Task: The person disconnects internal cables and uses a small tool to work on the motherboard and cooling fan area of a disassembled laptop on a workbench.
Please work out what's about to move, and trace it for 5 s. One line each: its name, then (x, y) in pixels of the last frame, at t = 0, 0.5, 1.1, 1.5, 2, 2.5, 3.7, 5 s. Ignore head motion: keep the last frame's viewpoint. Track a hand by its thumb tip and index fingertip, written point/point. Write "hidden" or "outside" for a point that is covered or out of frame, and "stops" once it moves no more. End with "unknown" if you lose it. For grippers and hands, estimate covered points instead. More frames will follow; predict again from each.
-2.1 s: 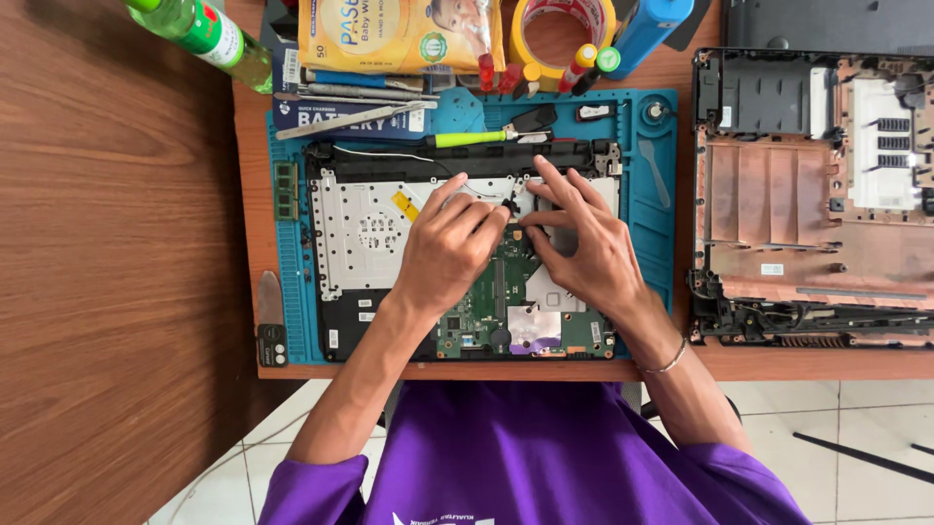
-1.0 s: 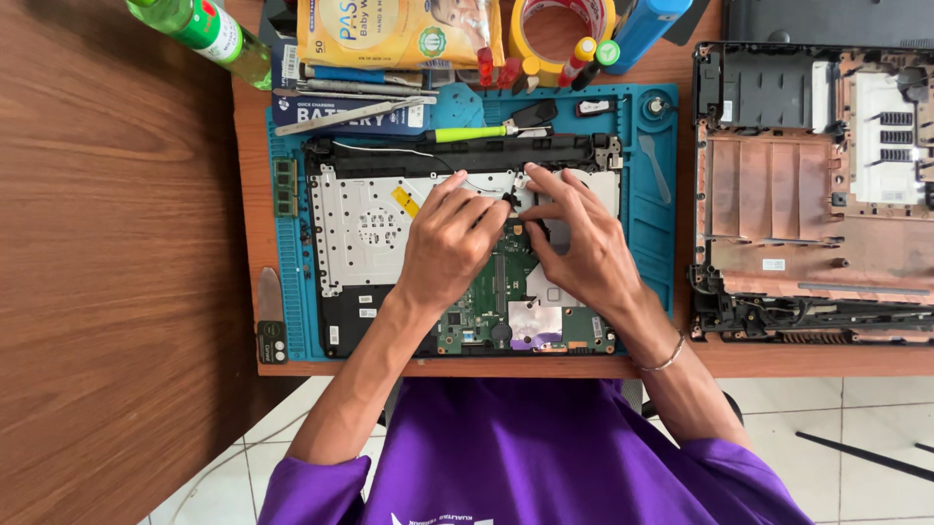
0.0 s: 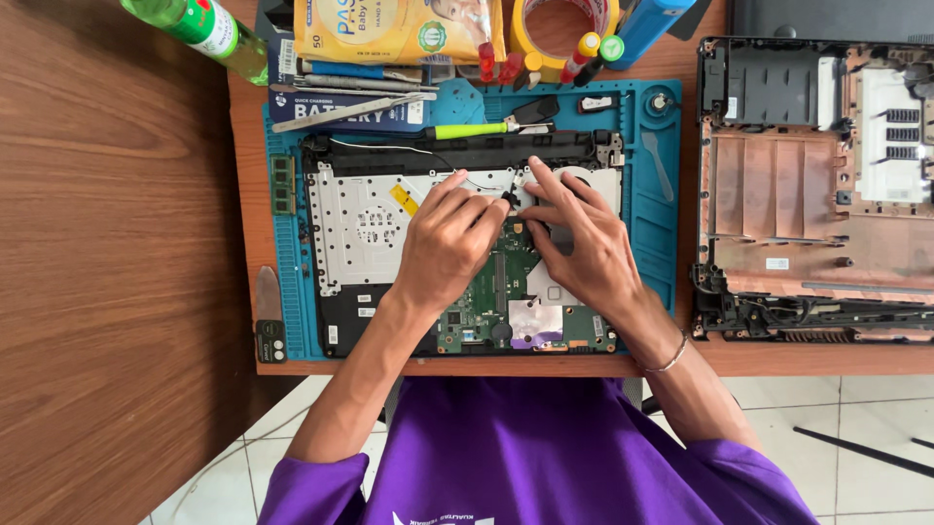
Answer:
right hand: (531, 226)/(534, 155) (530, 227)/(534, 153) (531, 226)/(537, 151) (529, 227)/(533, 156) (533, 224)/(531, 162) (531, 227)/(531, 163) (533, 231)/(532, 163) (549, 233)/(544, 156)

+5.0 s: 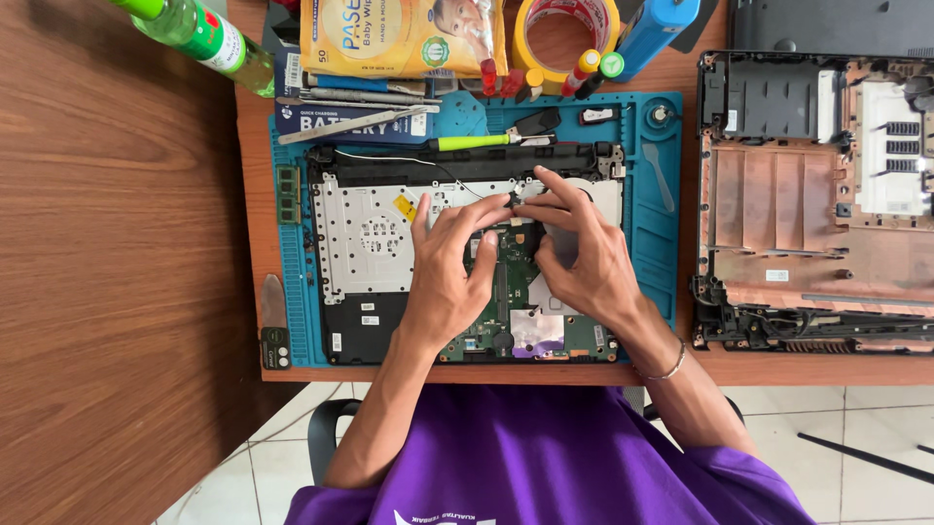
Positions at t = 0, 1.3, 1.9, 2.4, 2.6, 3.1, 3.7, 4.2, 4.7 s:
black cable with white connector: (514, 201) (516, 187) (519, 184) (515, 187) (516, 186) (518, 174) (518, 167) (524, 170) (552, 167)
left hand: (494, 235)/(504, 199) (516, 203)/(505, 195) (522, 203)/(513, 189) (518, 202)/(508, 199) (518, 198)/(510, 196) (516, 181)/(508, 176) (514, 171)/(508, 171) (523, 181)/(518, 168) (554, 174)/(549, 162)
right hand: (551, 241)/(545, 166) (559, 203)/(552, 167) (558, 201)/(547, 168) (555, 202)/(564, 160) (553, 204)/(562, 163) (561, 206)/(566, 167) (588, 187)/(584, 157) (611, 180)/(611, 137) (600, 190)/(609, 137)

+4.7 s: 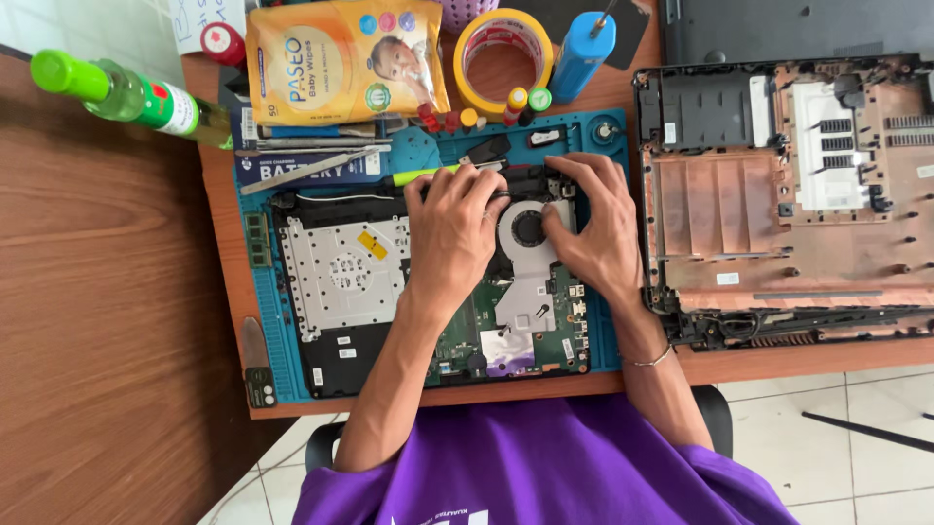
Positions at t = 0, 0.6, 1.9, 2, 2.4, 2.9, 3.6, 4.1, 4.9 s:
black cable with white connector: (504, 194) (518, 207) (504, 234) (509, 238) (499, 226) (497, 228) (503, 224) (485, 229) (473, 224)
black display cable with flat plug: (501, 261) (501, 261) (501, 261) (501, 261) (501, 261) (501, 261) (505, 265) (463, 254) (459, 240)
left hand: (506, 200)/(499, 189) (513, 222)/(507, 206) (492, 267)/(493, 244) (500, 273)/(503, 254) (478, 251)/(487, 233) (478, 257)/(469, 231) (503, 288)/(492, 280) (460, 261)/(452, 257) (448, 229)/(450, 226)
right hand: (552, 211)/(552, 161) (548, 206)/(549, 172) (528, 197)/(529, 190) (528, 195)/(530, 191) (528, 198)/(529, 194) (521, 224)/(520, 210) (537, 209)/(525, 202) (556, 224)/(531, 218) (538, 213)/(541, 186)

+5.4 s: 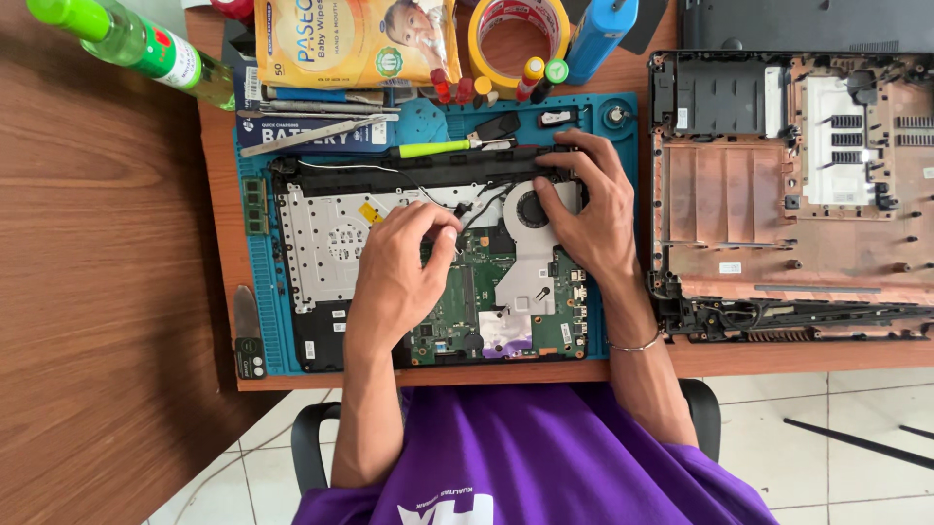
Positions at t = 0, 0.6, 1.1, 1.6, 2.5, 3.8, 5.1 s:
lime green screwdriver: (435, 147) (435, 147) (435, 147) (435, 147) (435, 147) (449, 146) (528, 164)
black cable with white connector: (474, 198) (496, 154) (540, 123) (544, 127) (483, 152) (455, 186) (455, 186)
black display cable with flat plug: (466, 225) (480, 212) (492, 202) (482, 210) hidden (433, 210) (433, 210)
left hand: (453, 224)/(452, 226) (478, 181)/(480, 168) (493, 193)/(479, 183) (488, 195)/(483, 188) (479, 154)/(471, 151) (434, 153)/(432, 139) (520, 165)/(519, 160)
right hand: (539, 183)/(544, 159) (569, 136)/(570, 128) (556, 123)/(562, 114) (561, 123)/(559, 118) (549, 192)/(557, 159) (593, 200)/(580, 139) (597, 182)/(580, 142)

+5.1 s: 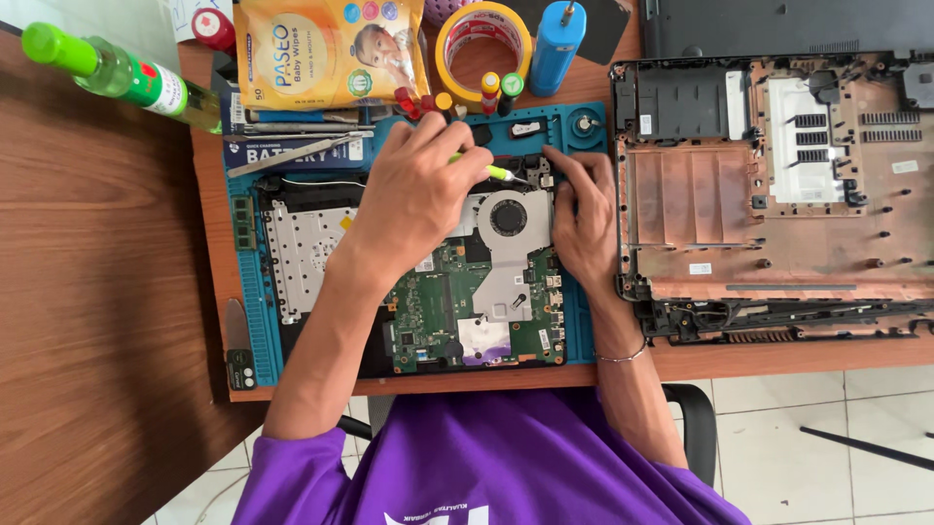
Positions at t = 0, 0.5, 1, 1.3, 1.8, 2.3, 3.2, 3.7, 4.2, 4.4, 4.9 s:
left hand: (485, 172)/(484, 168) (477, 166)/(494, 162) (537, 172)/(535, 171) (556, 178)/(549, 177) (557, 174)/(556, 166) (553, 183)/(553, 175) (558, 183)/(561, 176) (549, 180)/(550, 166) (558, 183)/(559, 172) (563, 182)/(561, 176) (552, 178)/(553, 167)
right hand: (569, 186)/(549, 148) (572, 185)/(551, 150) (566, 178)/(567, 165) (574, 186)/(580, 177) (573, 190)/(601, 162) (570, 190)/(578, 180) stops

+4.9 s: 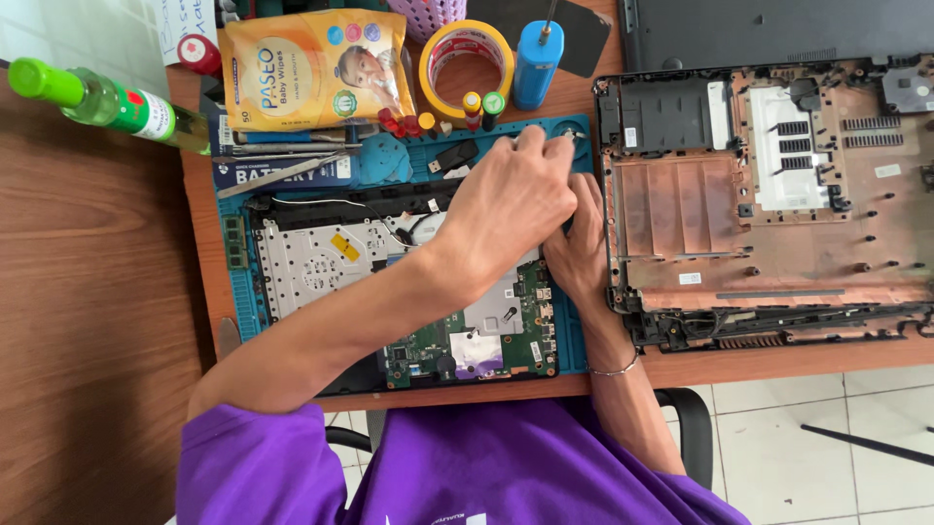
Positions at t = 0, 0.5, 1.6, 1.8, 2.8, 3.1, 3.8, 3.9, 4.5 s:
left hand: (531, 193)/(530, 183) (533, 189)/(528, 178) (511, 196)/(511, 188) (504, 191)/(503, 183) (492, 202)/(476, 195) (485, 201)/(489, 198) (492, 197)/(491, 195) (494, 195)/(493, 194) (523, 191)/(523, 182)

